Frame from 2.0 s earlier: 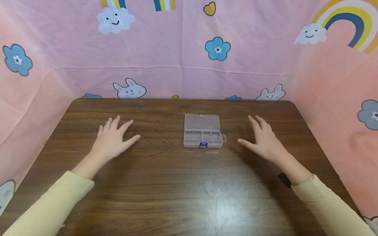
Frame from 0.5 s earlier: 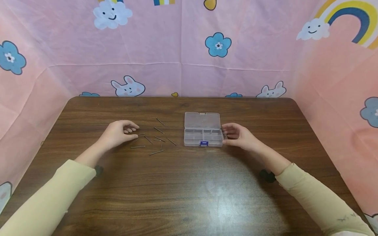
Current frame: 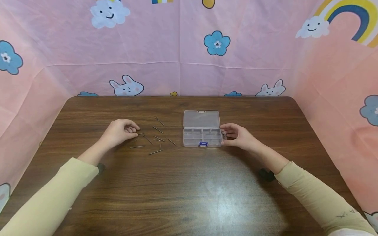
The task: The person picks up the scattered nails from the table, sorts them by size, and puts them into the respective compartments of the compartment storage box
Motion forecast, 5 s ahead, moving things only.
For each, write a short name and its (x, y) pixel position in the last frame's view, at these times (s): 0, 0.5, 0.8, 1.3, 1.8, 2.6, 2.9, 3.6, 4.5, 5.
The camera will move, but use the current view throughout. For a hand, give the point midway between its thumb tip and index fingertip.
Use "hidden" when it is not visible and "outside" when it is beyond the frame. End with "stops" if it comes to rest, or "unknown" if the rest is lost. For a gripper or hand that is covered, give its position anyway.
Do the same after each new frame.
thin metal nail: (140, 134) (140, 132) (140, 132) (147, 127) (159, 126) (183, 128) (191, 129) (195, 135) stops
left hand: (133, 133) (133, 132) (132, 132) (138, 128) (150, 127) (174, 129) (182, 129) (187, 133) (183, 129) (168, 121)

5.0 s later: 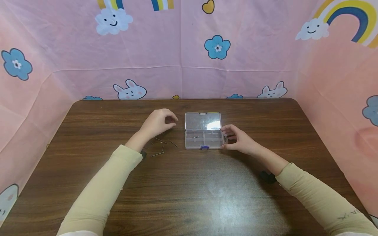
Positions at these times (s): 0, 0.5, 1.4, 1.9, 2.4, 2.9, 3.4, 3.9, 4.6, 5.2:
thin metal nail: hidden hidden (162, 125) (165, 125) (165, 125) (172, 124) (181, 128) (191, 132) (194, 136) (193, 137)
left hand: (170, 123) (159, 120) (155, 121) (153, 123) (153, 124) (160, 125) (170, 128) (180, 132) (184, 135) (182, 133)

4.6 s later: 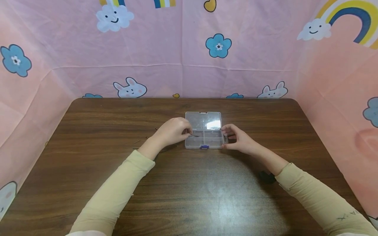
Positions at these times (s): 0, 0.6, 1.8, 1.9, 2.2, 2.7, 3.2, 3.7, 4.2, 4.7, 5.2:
thin metal nail: (161, 131) (161, 131) (161, 131) (161, 131) (161, 131) (161, 132) (163, 132) (164, 132) (175, 128) (187, 130) (196, 133)
left hand: (184, 134) (182, 132) (157, 127) (156, 127) (153, 129) (153, 131) (152, 131) (153, 131) (164, 129) (176, 129) (185, 132)

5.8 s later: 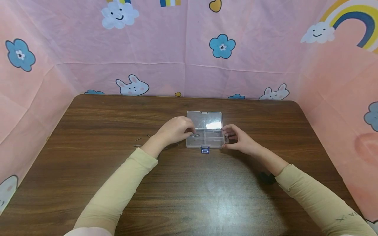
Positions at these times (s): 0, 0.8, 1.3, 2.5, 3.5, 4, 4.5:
thin metal nail: (174, 141) (174, 141) (174, 141) (175, 140) (185, 130) (194, 131) (198, 134)
left hand: (187, 133) (180, 130) (172, 133) (167, 137) (175, 128) (184, 129) (188, 132)

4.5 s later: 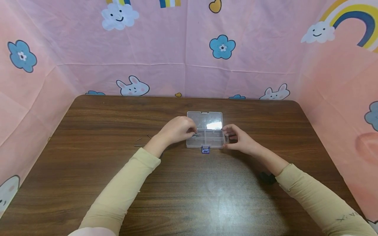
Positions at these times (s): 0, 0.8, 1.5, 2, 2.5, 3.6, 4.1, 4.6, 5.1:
thin metal nail: hidden hidden (164, 139) (164, 139) (164, 139) (165, 136) (176, 130) (188, 131) (195, 132)
left hand: (189, 133) (187, 130) (170, 129) (161, 130) (156, 134) (157, 134) (167, 129) (178, 129) (185, 130)

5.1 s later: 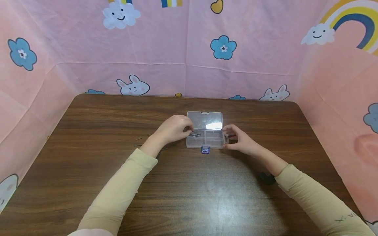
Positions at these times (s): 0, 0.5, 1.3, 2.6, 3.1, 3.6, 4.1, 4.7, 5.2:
thin metal nail: hidden (151, 138) (151, 138) (151, 138) (151, 138) (152, 137) (154, 137) (161, 132) (176, 128)
left hand: (186, 130) (187, 132) (182, 130) (147, 129) (143, 133) (144, 135) (143, 136) (149, 131) (164, 129)

